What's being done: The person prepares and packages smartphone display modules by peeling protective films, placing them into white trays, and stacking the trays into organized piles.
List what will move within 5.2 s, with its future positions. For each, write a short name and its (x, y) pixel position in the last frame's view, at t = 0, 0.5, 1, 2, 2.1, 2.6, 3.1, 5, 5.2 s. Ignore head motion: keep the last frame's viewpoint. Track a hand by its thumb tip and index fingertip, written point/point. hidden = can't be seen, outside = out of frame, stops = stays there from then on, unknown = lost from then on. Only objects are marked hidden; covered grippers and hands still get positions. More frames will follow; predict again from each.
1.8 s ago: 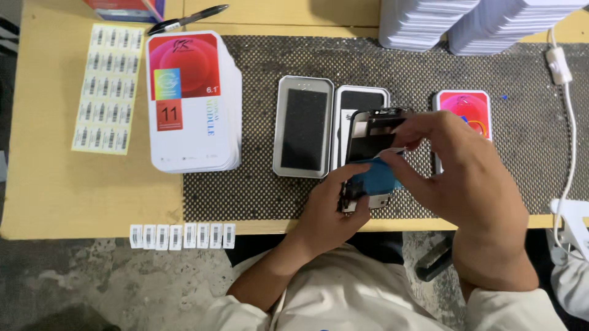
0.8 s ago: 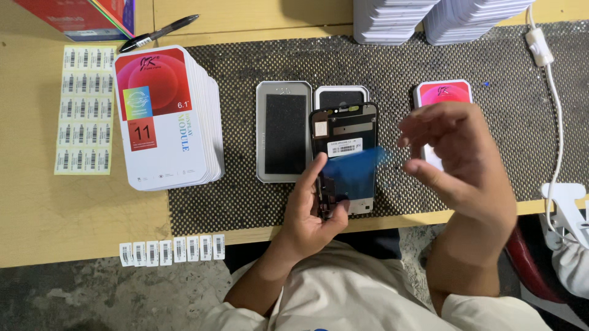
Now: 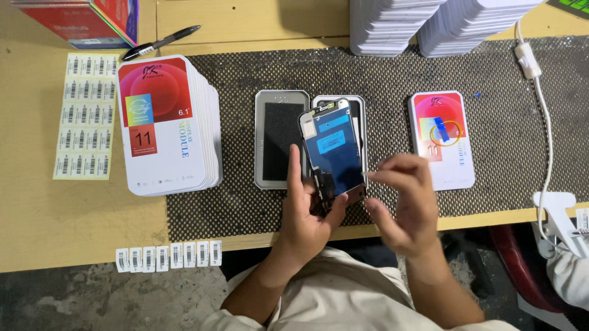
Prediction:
phone display module with blue backing: (333, 154) (331, 142) (352, 140) (339, 140) (338, 140) (337, 140) hidden hidden hidden
printed tin lid with foam lining: (281, 139) (281, 139) (281, 139) (281, 139) (281, 139) (280, 134) (328, 133) (337, 143) (337, 143)
left hand: (344, 194)/(288, 141) (360, 207)/(311, 156) (341, 194)/(332, 153) (334, 170)/(321, 140) (335, 172)/(320, 141) (300, 181)/(264, 143) (343, 191)/(325, 151) (302, 312)/(287, 317) (313, 218)/(327, 195)
right hand: (371, 197)/(374, 172) (343, 201)/(345, 172) (380, 171)/(381, 153) (349, 184)/(348, 150) (348, 184)/(347, 151) (350, 184)/(344, 155) (357, 182)/(358, 128) (347, 196)/(344, 152) (351, 189)/(354, 144)

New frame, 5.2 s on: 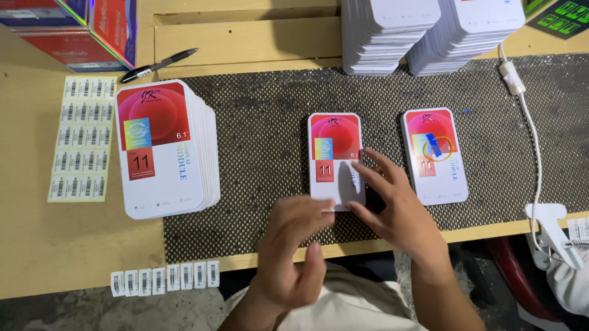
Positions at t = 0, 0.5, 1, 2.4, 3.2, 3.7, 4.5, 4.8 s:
printed tin lid with foam lining: (336, 162) (338, 163) (386, 174) (449, 153) stops
printed tin lid with foam lining: (160, 149) (160, 149) (160, 149) (237, 167) (322, 163) (319, 161) (270, 165) (270, 165)
white tin tray: hidden hidden hidden (234, 171) (322, 169) (342, 173) (322, 165) (322, 165)
left hand: (316, 241)/(330, 218) (344, 210)/(325, 168) (394, 244)/(378, 188) (278, 224)/(229, 186) (344, 200)/(315, 164) (336, 195)/(307, 153) (281, 197)/(256, 173) (331, 209)/(317, 169)
right hand: (351, 207)/(353, 163) (334, 162)/(350, 125) (374, 179)/(381, 124) (405, 167)/(426, 123) (351, 201)/(357, 161) (347, 202)/(352, 164) (353, 144)/(348, 125) (346, 134)/(340, 123)

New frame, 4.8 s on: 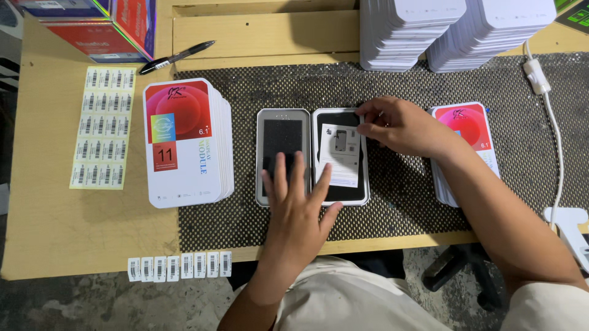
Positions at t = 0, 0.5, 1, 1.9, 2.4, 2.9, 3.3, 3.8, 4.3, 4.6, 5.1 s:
phone display module with blue backing: (341, 156) (340, 154) (403, 125) (363, 163) (362, 175) (348, 150) (329, 123) (316, 131) (340, 134) (358, 143) (356, 152)
white instruction leaflet: (339, 155) (333, 152) (337, 157) (328, 163) stops
clear protective film: hidden hidden hidden (364, 163) (365, 171) (331, 212) (316, 244) (377, 248) (400, 222) (387, 182) hidden
left hand: (342, 204)/(329, 163) (341, 204)/(326, 168) (349, 213)/(325, 182) (354, 221)/(355, 214) (349, 226)/(353, 218) (340, 208)/(346, 205) (341, 196)/(343, 186) (330, 194)/(327, 183) (334, 197)/(334, 186) (341, 204)/(339, 204) (341, 210)/(340, 212)
right hand: (360, 128)/(354, 118) (366, 127)/(360, 106) (438, 94)/(434, 69) (397, 137)/(385, 110) (389, 134)/(386, 124) (336, 232)/(344, 239) (312, 317)/(291, 321) (427, 304)/(420, 296) (477, 257)/(465, 241) (439, 167)/(447, 156) (452, 179)/(439, 191)

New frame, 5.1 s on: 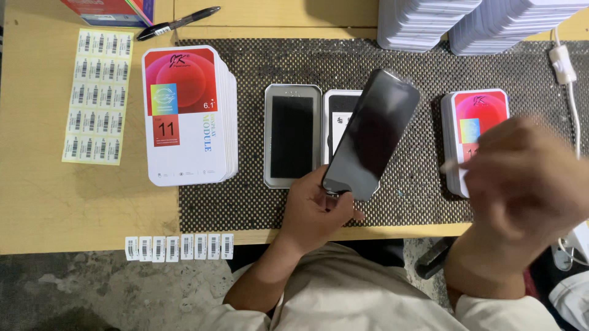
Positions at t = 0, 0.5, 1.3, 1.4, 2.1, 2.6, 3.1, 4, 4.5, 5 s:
phone display module with blue backing: (371, 135) (386, 143) (369, 131) (369, 131) (355, 128) (349, 146) (360, 148) (379, 138) stops
left hand: (352, 196)/(350, 197) (357, 206)/(356, 196) (347, 201)/(349, 189) (350, 202)/(353, 188) (364, 207)/(328, 135) (342, 176)/(343, 134) (340, 179)/(338, 138) (337, 172)/(314, 130) (331, 172)/(314, 131) (339, 172)/(318, 132)
right hand: (480, 167)/(465, 179) (481, 136)/(467, 80) (362, 180)/(361, 173) (367, 181)/(361, 176) (356, 177)/(355, 174) (364, 168)/(377, 114) (367, 174)/(372, 142) (380, 159)/(393, 132) (386, 158)/(398, 129) (357, 178)/(394, 121)

